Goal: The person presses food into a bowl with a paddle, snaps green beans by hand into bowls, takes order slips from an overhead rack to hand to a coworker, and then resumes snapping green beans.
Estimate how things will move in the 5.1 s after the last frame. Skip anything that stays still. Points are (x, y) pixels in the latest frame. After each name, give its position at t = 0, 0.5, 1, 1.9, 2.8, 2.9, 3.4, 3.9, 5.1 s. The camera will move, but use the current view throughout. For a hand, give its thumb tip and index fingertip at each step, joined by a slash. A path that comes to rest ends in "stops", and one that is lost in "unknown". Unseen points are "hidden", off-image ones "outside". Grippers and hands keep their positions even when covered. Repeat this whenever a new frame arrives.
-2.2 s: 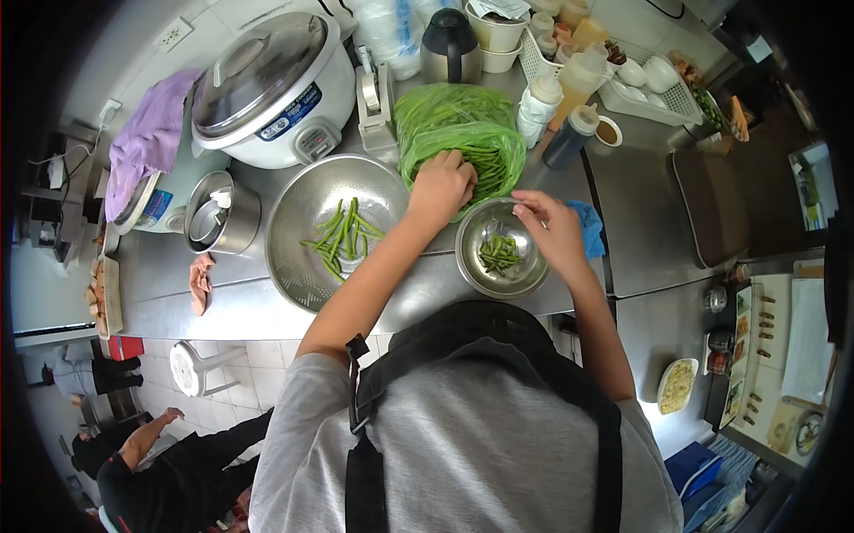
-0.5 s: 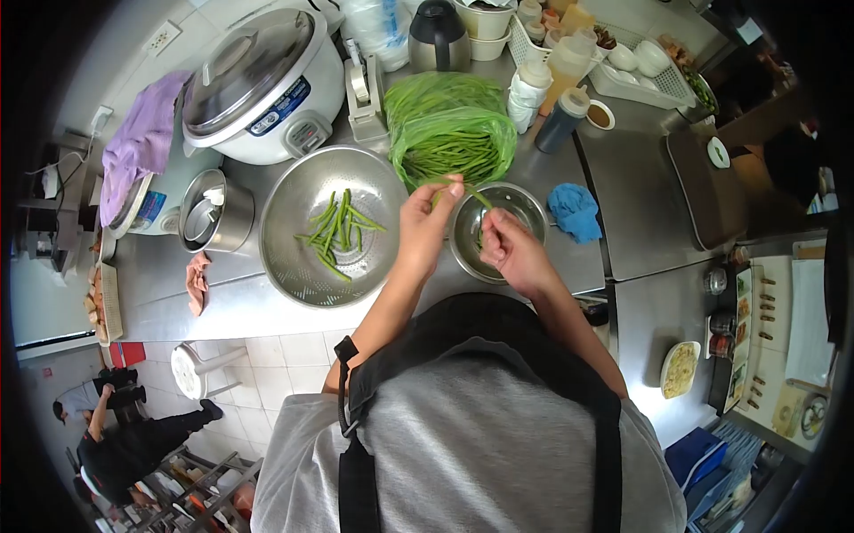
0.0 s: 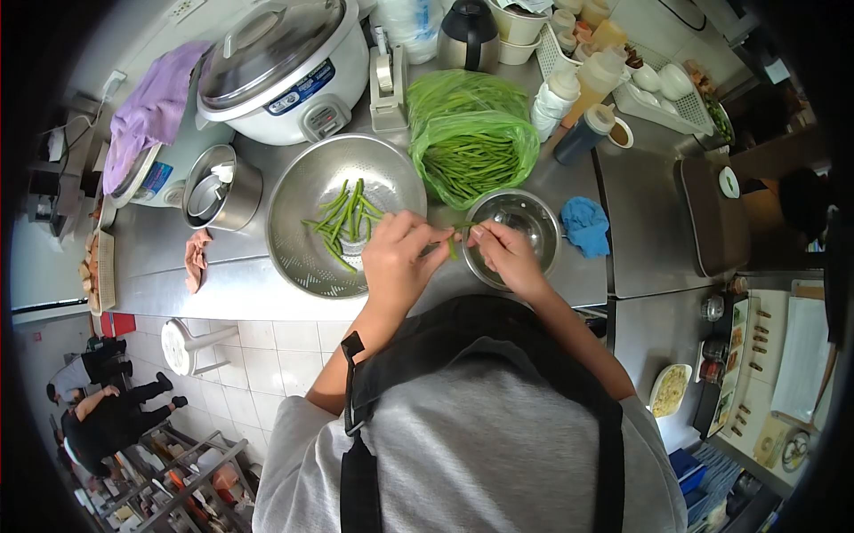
green bean: (454, 240) (417, 226) (382, 214) stops
green bean: hidden hidden hidden hidden (495, 198) (485, 213) (471, 249) hidden hidden
left hand: (447, 240)/(442, 235) (463, 206)/(469, 180) (718, 435)/(730, 423) (553, 273)/(556, 266) (489, 196)/(488, 198) (481, 191)/(477, 196) (483, 225)/(495, 228) (702, 405)/(734, 383) (650, 514)/(673, 509)
right hand: (477, 231)/(472, 249) (515, 235)/(508, 226) (520, 165)/(511, 155) (523, 178)/(523, 168) (520, 195)/(506, 190) (504, 219)/(484, 217) (478, 253)/(470, 252) (525, 174)/(518, 164) (502, 171)/(506, 164)

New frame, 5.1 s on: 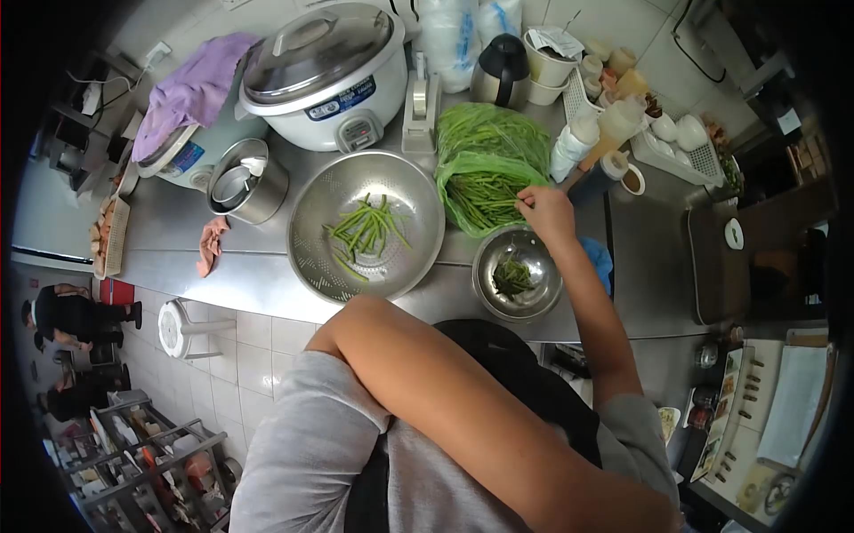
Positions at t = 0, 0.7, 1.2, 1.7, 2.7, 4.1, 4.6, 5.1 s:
green bean: hidden (521, 235) (504, 225) (489, 207) hidden hidden hidden hidden
green bean: hidden hidden hidden hidden (525, 208) (517, 264) (500, 255) (458, 232)
left hand: outside/(652, 530) (497, 240)/(501, 226) (502, 207)/(501, 200) (498, 219)/(490, 211) (353, 401)/(354, 380) (513, 270)/(513, 273) (508, 245)/(507, 253) (456, 218)/(462, 232)
right hand: (518, 205)/(523, 199) (541, 240)/(541, 240) (518, 244)/(498, 252) (530, 222)/(515, 234) (531, 220)/(542, 225) (549, 243)/(548, 252) (504, 267)/(490, 270) (531, 242)/(518, 243)

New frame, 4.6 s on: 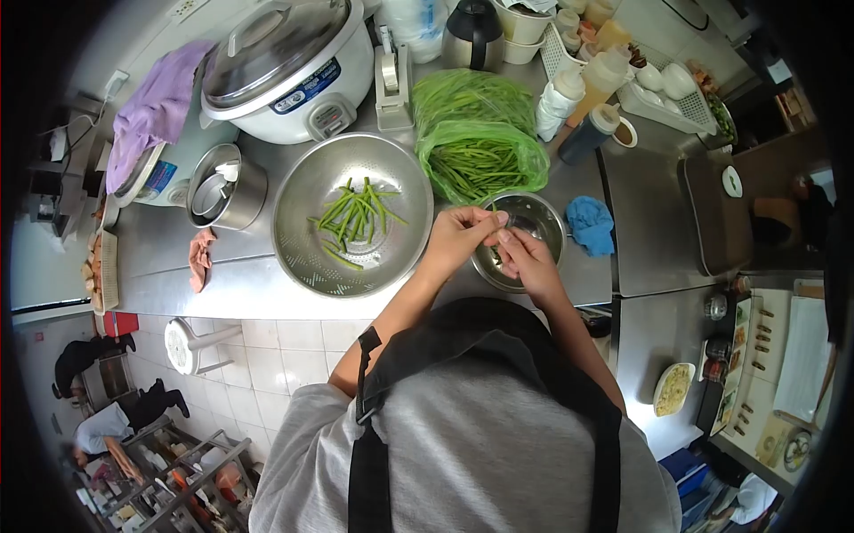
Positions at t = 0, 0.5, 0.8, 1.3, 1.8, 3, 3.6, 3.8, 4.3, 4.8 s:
green bean: (495, 227) (447, 208) hidden hidden hidden hidden hidden hidden hidden hidden
green bean: hidden hidden (486, 164) (526, 182) (526, 210) (503, 218) hidden hidden hidden hidden
green bean: hidden hidden hidden hidden hidden hidden hidden hidden (503, 182) (504, 225)
left hand: (502, 215)/(503, 224) (444, 193)/(452, 207) (374, 208)/(360, 188) (521, 189)/(520, 177) (515, 214)/(521, 207) (487, 222)/(488, 209) (409, 191)/(414, 169) (464, 171)/(472, 163) (481, 181)/(492, 171) (501, 227)/(505, 217)
right hand: (501, 238)/(487, 243) (527, 209)/(513, 212) (495, 163)/(499, 154) (544, 186)/(544, 186) (532, 218)/(533, 218) (522, 220)/(512, 231) (516, 208)/(516, 205) (520, 201)/(515, 193) (504, 197)/(509, 198) (519, 218)/(512, 231)

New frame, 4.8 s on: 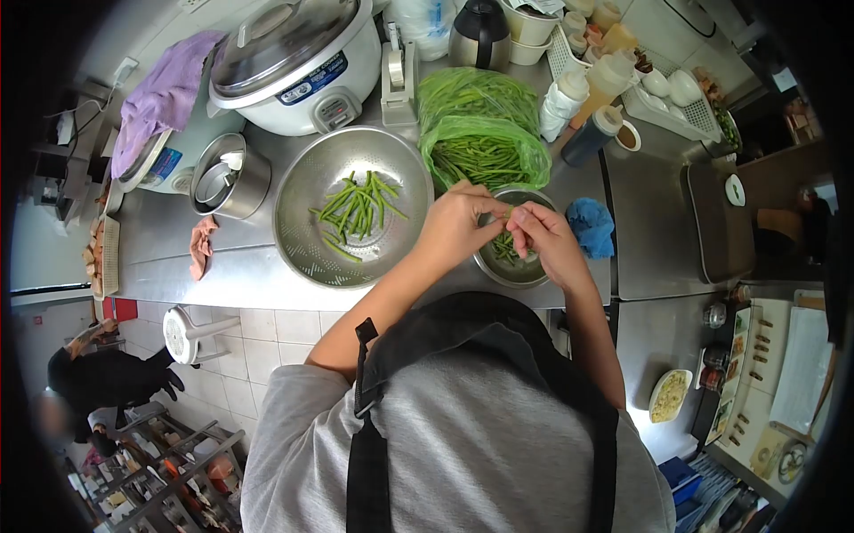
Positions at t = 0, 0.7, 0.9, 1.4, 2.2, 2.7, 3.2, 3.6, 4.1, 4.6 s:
green bean: (503, 220) (477, 197) (481, 195) (499, 201) hidden hidden hidden hidden hidden hidden
green bean: hidden hidden hidden hidden hidden (513, 172) (506, 203) (492, 190) (489, 183) (491, 196)
left hand: (500, 222)/(504, 212) (494, 204)/(493, 203) (495, 206)/(493, 201) (486, 204)/(474, 202) (425, 174)/(428, 152) (507, 181)/(509, 167) (499, 213)/(496, 202) (504, 199)/(499, 203) (494, 180)/(498, 177) (492, 193)/(498, 191)
right hand: (518, 213)/(511, 227) (516, 225)/(503, 242) (509, 224)/(499, 241) (514, 208)/(501, 221) (502, 141)/(501, 133) (531, 165)/(531, 158) (533, 208)/(530, 205) (522, 221)/(523, 218) (519, 228)/(517, 218) (529, 201)/(514, 207)

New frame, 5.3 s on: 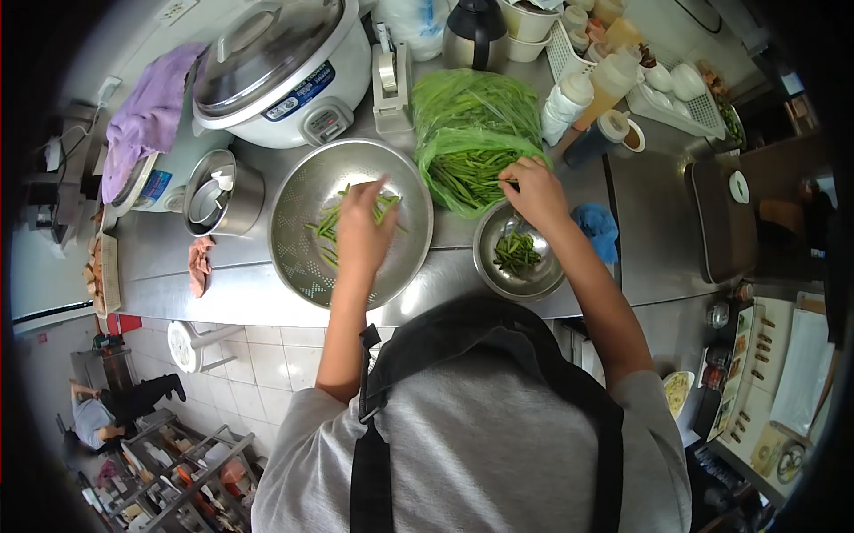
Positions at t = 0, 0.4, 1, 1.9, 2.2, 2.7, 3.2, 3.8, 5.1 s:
green bean: (420, 212) (385, 213) stops
green bean: hidden (496, 200) (497, 271) (477, 255) (487, 244) hidden hidden hidden hidden
green bean: hidden hidden hidden hidden hidden hidden (500, 201) (508, 225) (476, 217)
left hand: (394, 210)/(385, 180) (489, 204)/(497, 186) (499, 249)/(500, 240) (478, 232)/(496, 232) (492, 238)/(510, 237) (374, 199)/(351, 174) (482, 199)/(485, 188) (492, 228)/(497, 219) (488, 219)/(484, 215)
right hand: (506, 183)/(509, 180) (509, 207)/(509, 195) (545, 219)/(524, 226) (476, 281)/(478, 277) (480, 271)/(478, 268) (479, 211)/(483, 201) (517, 214)/(524, 206) (520, 234)/(528, 228) (526, 222)/(513, 229)

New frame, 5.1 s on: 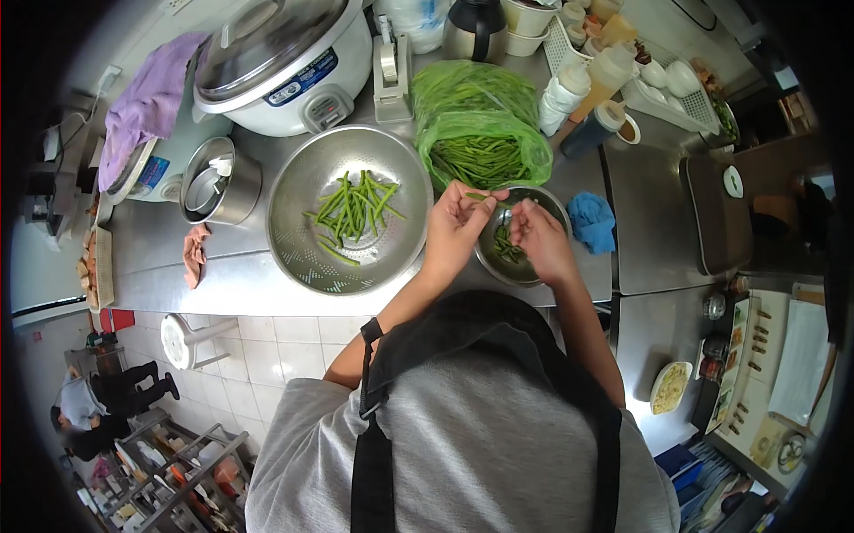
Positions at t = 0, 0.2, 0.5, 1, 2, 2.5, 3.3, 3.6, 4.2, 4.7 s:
green bean: (478, 197) (445, 185) (436, 177) hidden hidden hidden hidden hidden hidden hidden
green bean: hidden hidden hidden (519, 175) (487, 205) (474, 208) (482, 188) hidden hidden hidden
green bean: hidden hidden hidden hidden hidden hidden (513, 179) (520, 184) (489, 210) (472, 211)
left hand: (490, 200)/(486, 195) (453, 186)/(455, 183) (446, 187)/(449, 187) (517, 185)/(517, 172) (507, 203)/(513, 206) (502, 206)/(502, 206) (487, 197)/(492, 190) (512, 194)/(512, 174) (517, 212)/(510, 225) (495, 212)/(500, 215)
right hand: (526, 205)/(513, 212) (523, 205)/(517, 195) (473, 154)/(480, 151) (536, 183)/(539, 176) (512, 224)/(505, 234) (523, 195)/(507, 212) (510, 183)/(512, 173) (529, 195)/(535, 187) (532, 227)/(522, 217) (530, 229)/(522, 238)

